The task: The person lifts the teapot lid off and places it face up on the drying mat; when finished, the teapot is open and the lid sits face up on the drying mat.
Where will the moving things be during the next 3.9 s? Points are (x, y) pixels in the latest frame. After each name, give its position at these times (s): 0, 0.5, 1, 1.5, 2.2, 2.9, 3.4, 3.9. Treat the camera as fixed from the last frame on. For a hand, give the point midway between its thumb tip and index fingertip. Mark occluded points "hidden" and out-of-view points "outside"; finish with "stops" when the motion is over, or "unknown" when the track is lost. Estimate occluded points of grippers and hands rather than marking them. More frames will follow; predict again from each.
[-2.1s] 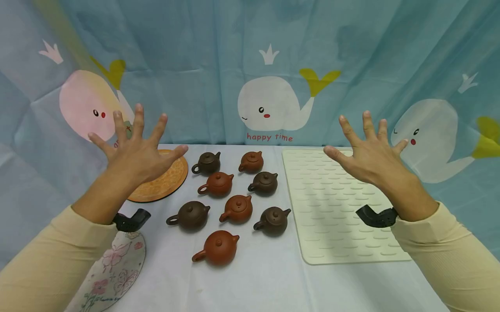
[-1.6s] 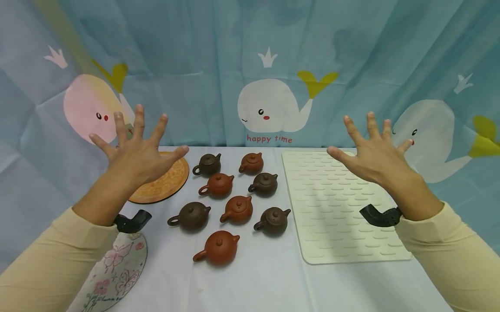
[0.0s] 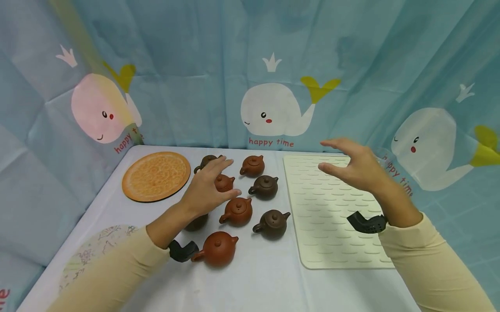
left hand: (231, 177) (246, 194) (252, 207) (255, 218) (257, 226) stops
right hand: (317, 156) (309, 171) (301, 186) (288, 198) (273, 214) (269, 219) (269, 220) (274, 210)

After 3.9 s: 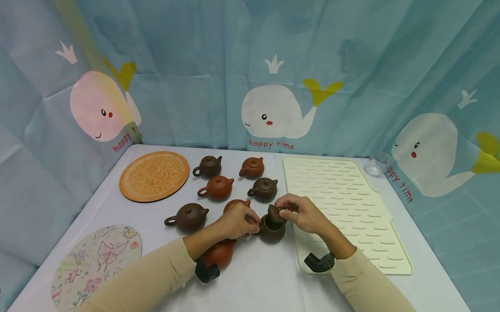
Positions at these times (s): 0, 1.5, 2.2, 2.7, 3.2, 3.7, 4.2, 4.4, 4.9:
dark brown teapot lid: (275, 213) (288, 202) (301, 199) (323, 201) (349, 206) (377, 214) (387, 222) (389, 225) (387, 231)
right hand: (273, 213) (286, 200) (296, 200) (317, 202) (344, 207) (372, 214) (381, 223) (382, 225) (381, 230)

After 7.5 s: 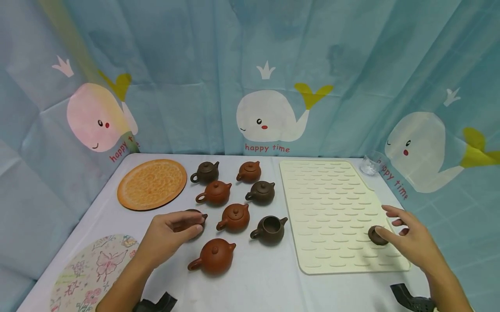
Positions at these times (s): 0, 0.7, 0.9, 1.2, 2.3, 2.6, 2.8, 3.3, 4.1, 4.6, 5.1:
left hand: (196, 223) (188, 239) (188, 244) (189, 249) (192, 260) stops
right hand: (377, 218) (352, 211) (338, 208) (321, 209) (252, 219) (240, 223) (236, 225) (220, 238) (207, 252) (205, 255) (208, 249)

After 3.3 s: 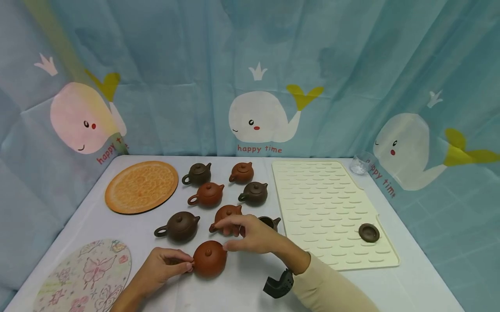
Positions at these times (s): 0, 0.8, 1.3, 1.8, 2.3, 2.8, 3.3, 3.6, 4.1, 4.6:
red clay teapot lid: (209, 253) (208, 253) (207, 254) (206, 253) (206, 244) (210, 238) (216, 233) (218, 232) (221, 226) (228, 226)
right hand: (214, 240) (201, 255) (199, 257) (202, 252) (207, 244) (210, 233) (212, 229) (212, 227) (215, 226) (220, 229)

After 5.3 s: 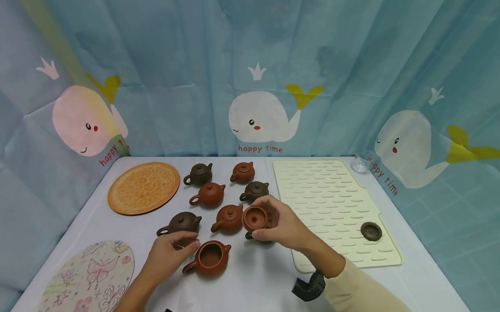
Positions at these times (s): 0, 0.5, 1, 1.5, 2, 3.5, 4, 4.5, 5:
red clay teapot lid: (255, 219) (282, 219) (308, 215) (331, 215) (346, 228) (338, 240) stops
left hand: (192, 241) (201, 224) (211, 222) (213, 226) stops
right hand: (247, 223) (276, 222) (303, 216) (327, 216) (343, 229) (339, 236) (342, 221) (338, 207) (316, 197)

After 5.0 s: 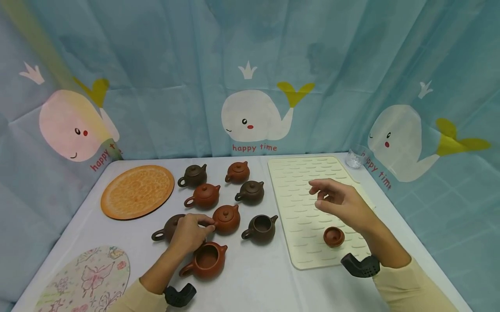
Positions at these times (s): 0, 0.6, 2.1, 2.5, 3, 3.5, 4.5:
right hand: (310, 195) (272, 191) (220, 210) (218, 216) (218, 214) (218, 209) (222, 198)

